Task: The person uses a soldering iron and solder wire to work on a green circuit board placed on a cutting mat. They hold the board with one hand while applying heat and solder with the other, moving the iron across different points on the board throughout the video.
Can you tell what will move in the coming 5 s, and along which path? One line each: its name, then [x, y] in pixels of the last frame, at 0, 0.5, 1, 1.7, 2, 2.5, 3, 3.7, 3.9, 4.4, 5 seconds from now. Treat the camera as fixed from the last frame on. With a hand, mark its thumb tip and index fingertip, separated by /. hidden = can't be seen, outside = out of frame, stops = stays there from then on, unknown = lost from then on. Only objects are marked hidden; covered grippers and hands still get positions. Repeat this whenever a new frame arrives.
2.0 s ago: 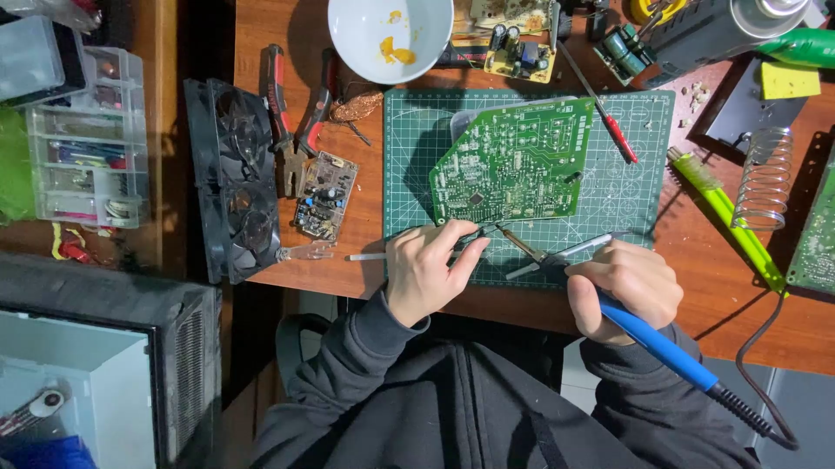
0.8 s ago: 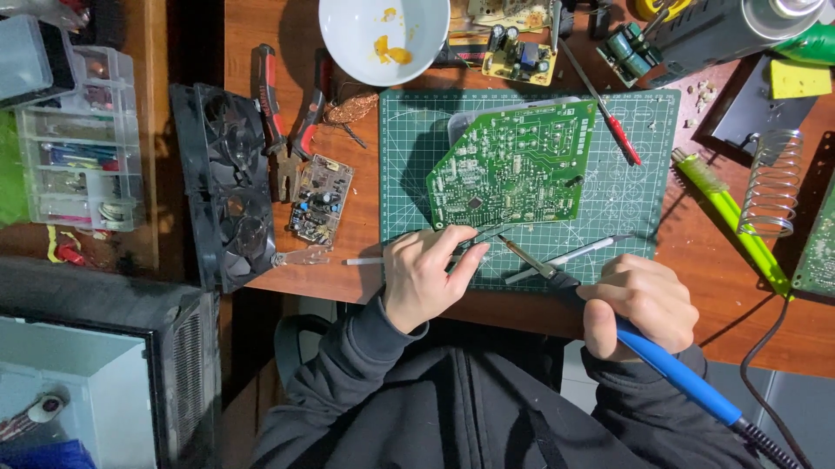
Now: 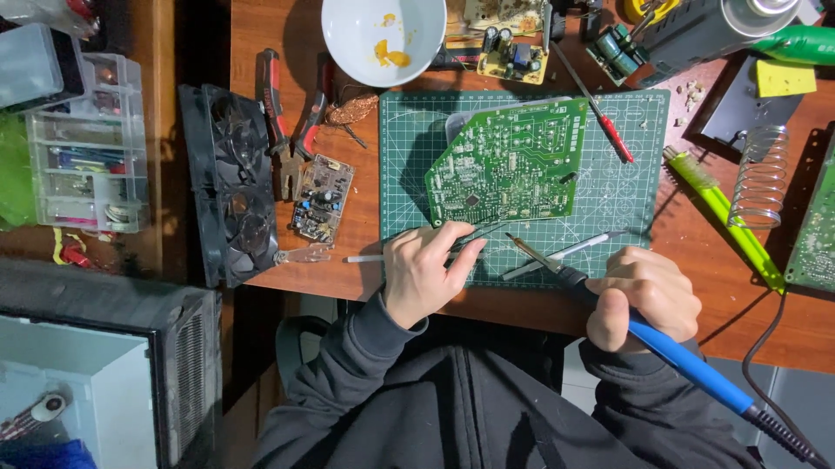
blue soldering iron: [656, 343] [659, 346] [660, 347] [659, 344] [651, 337] [642, 330] [640, 330] [625, 324] [626, 324] [624, 321] [618, 319]
right hand: [612, 288]/[602, 296] [614, 299]/[595, 300] [613, 297]/[592, 299] [611, 294]/[592, 295] [604, 288]/[592, 296] [588, 279]/[578, 284] [584, 278]/[578, 287] [560, 274]/[558, 286] [565, 274]/[564, 282] [562, 274]/[565, 283] [554, 274]/[557, 282]

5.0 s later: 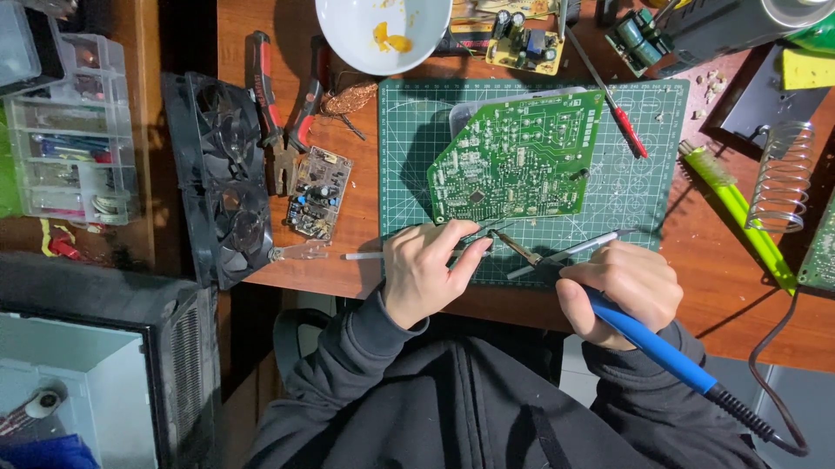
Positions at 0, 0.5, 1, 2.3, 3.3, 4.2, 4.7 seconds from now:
blue soldering iron: [629, 327] [629, 328] [631, 329] [635, 329] [632, 328] [629, 336] [660, 350]
right hand: [563, 279]/[564, 285] [563, 276]/[562, 290] [564, 279]/[565, 290] [568, 279]/[568, 290] [567, 277]/[566, 292] [574, 298]/[572, 292] [642, 320]/[613, 312]

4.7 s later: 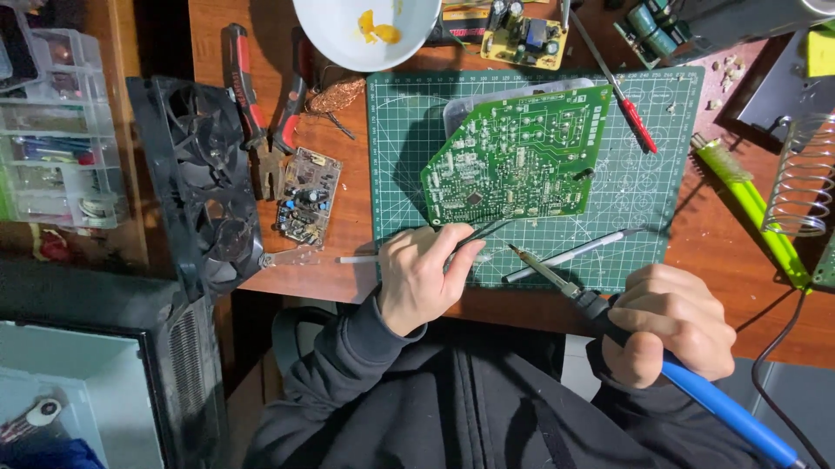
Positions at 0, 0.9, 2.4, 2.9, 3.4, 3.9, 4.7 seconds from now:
blue soldering iron: [668, 367] [679, 373] [688, 348] [656, 342] [656, 342] [656, 344] [674, 347]
left hand: [478, 241]/[468, 236] [466, 251]/[451, 264] [458, 238]/[460, 225] [471, 242]/[470, 227] stops
right hand: [649, 338]/[618, 323] [647, 338]/[616, 321] [663, 301]/[629, 291] [609, 286]/[590, 293] [612, 286]/[593, 291] [610, 286]/[591, 291] [632, 289]/[609, 293]

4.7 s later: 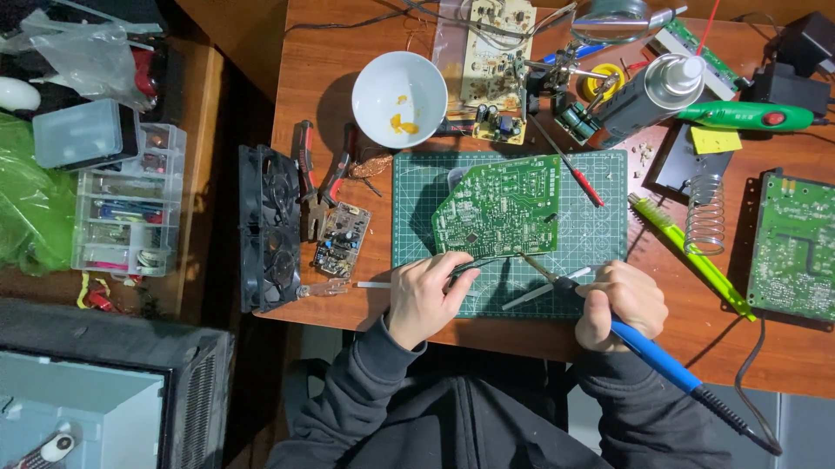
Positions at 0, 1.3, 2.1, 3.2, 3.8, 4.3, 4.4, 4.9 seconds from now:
right hand: [594, 291]/[582, 305] [591, 288]/[579, 303] [609, 288]/[594, 304] [611, 291]/[591, 302] [591, 290]/[577, 300] [585, 284]/[571, 297] stops

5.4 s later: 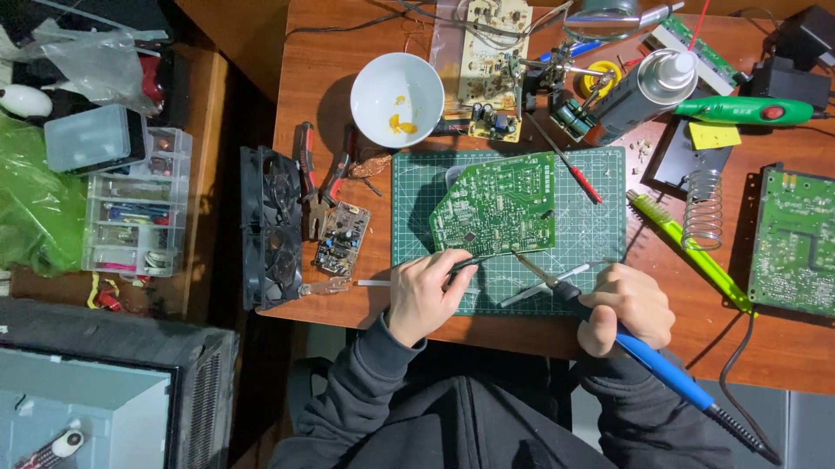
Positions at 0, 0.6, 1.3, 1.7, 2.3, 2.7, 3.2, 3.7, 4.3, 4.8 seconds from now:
blue soldering iron: [639, 350] [640, 348] [638, 347] [631, 343] [619, 329] [617, 328] [621, 331] [620, 330] [620, 329] [617, 324]
right hand: [599, 305]/[581, 305] [598, 302]/[582, 302] [595, 295]/[579, 301] [586, 293]/[576, 303] [568, 277]/[567, 295] [565, 279]/[563, 295] [570, 277]/[567, 296] [571, 279]/[568, 298] [568, 277]/[566, 296] [564, 273]/[562, 292]

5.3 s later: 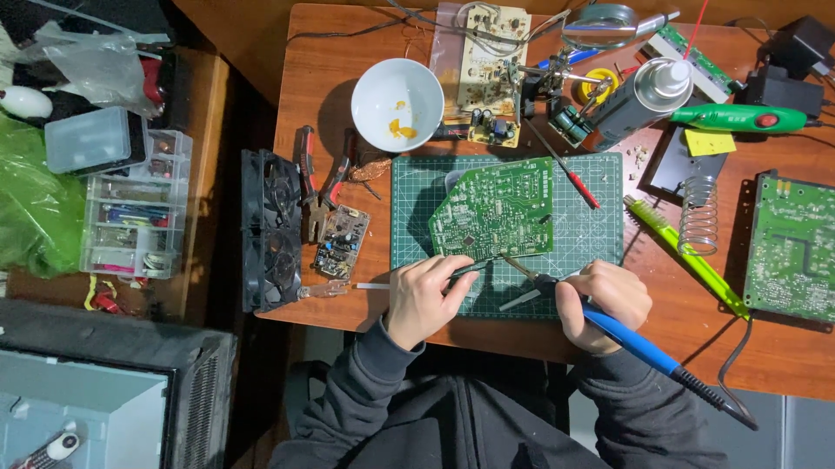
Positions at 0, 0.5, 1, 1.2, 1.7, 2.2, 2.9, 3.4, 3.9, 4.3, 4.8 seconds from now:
blue soldering iron: [613, 328] [615, 329] [614, 328] [614, 328] [614, 329] [613, 328] [614, 329] [613, 329] [613, 332] [630, 342] [637, 343]
right hand: [561, 280]/[559, 296] [560, 279]/[560, 297] [560, 278]/[560, 297] [559, 278]/[560, 297] [559, 279]/[558, 296] [559, 279]/[558, 296] [559, 279]/[559, 296] [558, 281]/[557, 296] [557, 281]/[556, 298] [583, 297]/[574, 305] [598, 295]/[578, 302]

